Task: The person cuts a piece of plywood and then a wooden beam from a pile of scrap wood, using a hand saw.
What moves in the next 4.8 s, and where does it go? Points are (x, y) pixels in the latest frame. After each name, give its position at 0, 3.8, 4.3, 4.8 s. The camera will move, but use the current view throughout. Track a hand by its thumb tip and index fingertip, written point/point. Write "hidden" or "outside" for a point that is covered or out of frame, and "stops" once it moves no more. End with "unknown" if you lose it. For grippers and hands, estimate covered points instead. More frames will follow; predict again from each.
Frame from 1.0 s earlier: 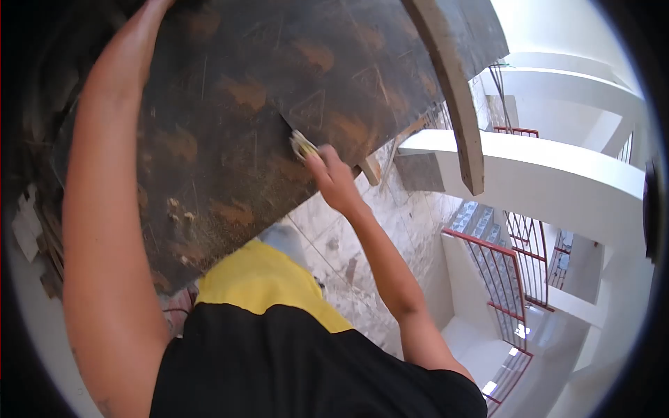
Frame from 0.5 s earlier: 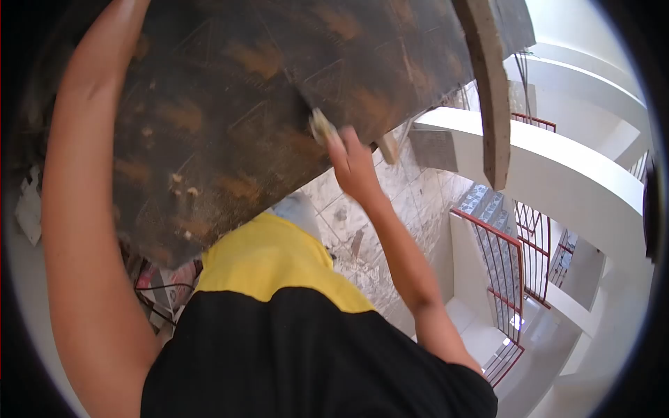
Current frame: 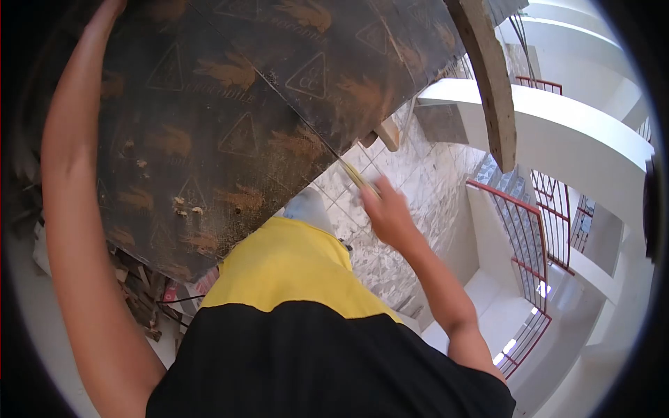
hand saw with yellow handle: hidden (336, 171) (359, 193) (372, 211)
dark plywood offcut: hidden (185, 161) (186, 166) (170, 150)

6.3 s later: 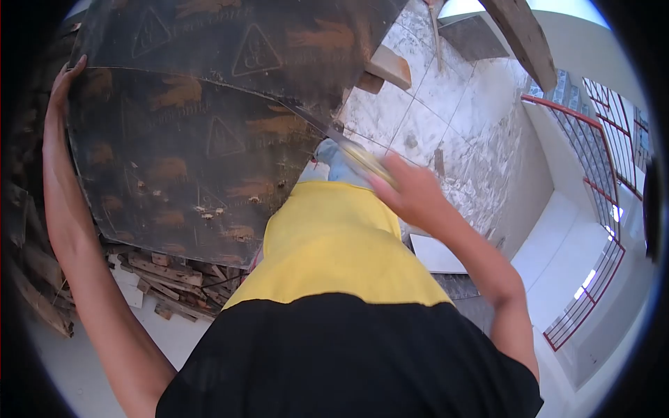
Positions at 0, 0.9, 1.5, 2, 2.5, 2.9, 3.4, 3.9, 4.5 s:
hand saw with yellow handle: (348, 149) (291, 115) (272, 109) (294, 120) (294, 118) (398, 188) (396, 189) (397, 186) (406, 190)
left hand: (86, 54)/(86, 60) (84, 56)/(85, 60) (83, 57)/(82, 61) (83, 57)/(83, 62) (78, 62)/(79, 64) stops
right hand: (369, 182)/(379, 162) (304, 127)/(319, 116) (300, 137)/(316, 124) (319, 147)/(335, 133) (307, 133)/(325, 122) (399, 208)/(408, 190) (396, 207)/(403, 189) (394, 199)/(403, 180) (411, 201)/(415, 187)

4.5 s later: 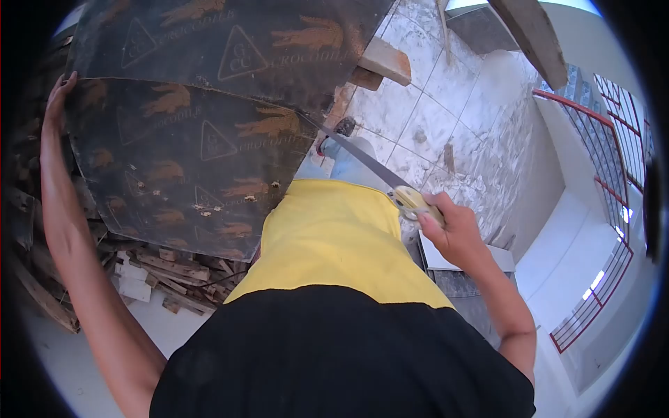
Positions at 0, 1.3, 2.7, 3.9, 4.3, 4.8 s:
hand saw with yellow handle: (402, 191) (323, 142) (291, 125) (405, 195) (373, 164) (366, 162)
left hand: (75, 72)/(76, 74) (73, 73)/(74, 76) (71, 75)/(70, 75) (71, 75)/(75, 75) (79, 70)/(81, 71) (70, 91)/(65, 88)
right hand: (407, 203)/(412, 188) (343, 170)/(358, 156) (317, 150)/(335, 136) (412, 212)/(425, 201) (383, 180)/(399, 173) (380, 177)/(396, 169)

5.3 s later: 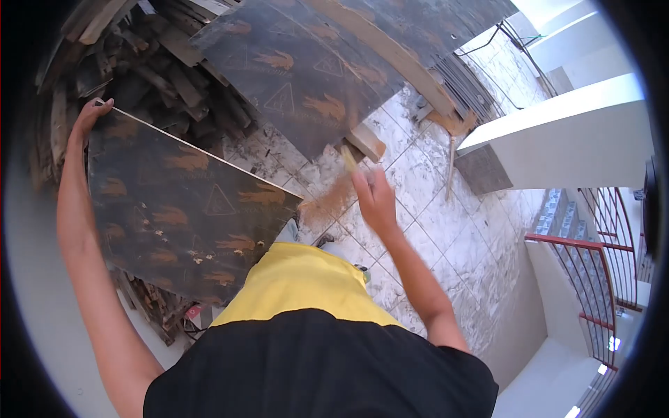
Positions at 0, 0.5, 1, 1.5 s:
hand saw with yellow handle: (348, 155) (323, 91) stops
dark plywood offcut: (178, 209) (153, 256) (84, 227) (80, 324)
left hand: (112, 101)/(106, 108) (38, 171)/(35, 181) unknown
right hand: (354, 172)/(360, 175) (289, 235)/(290, 224) (263, 200)/(265, 189) (150, 164)/(145, 187)

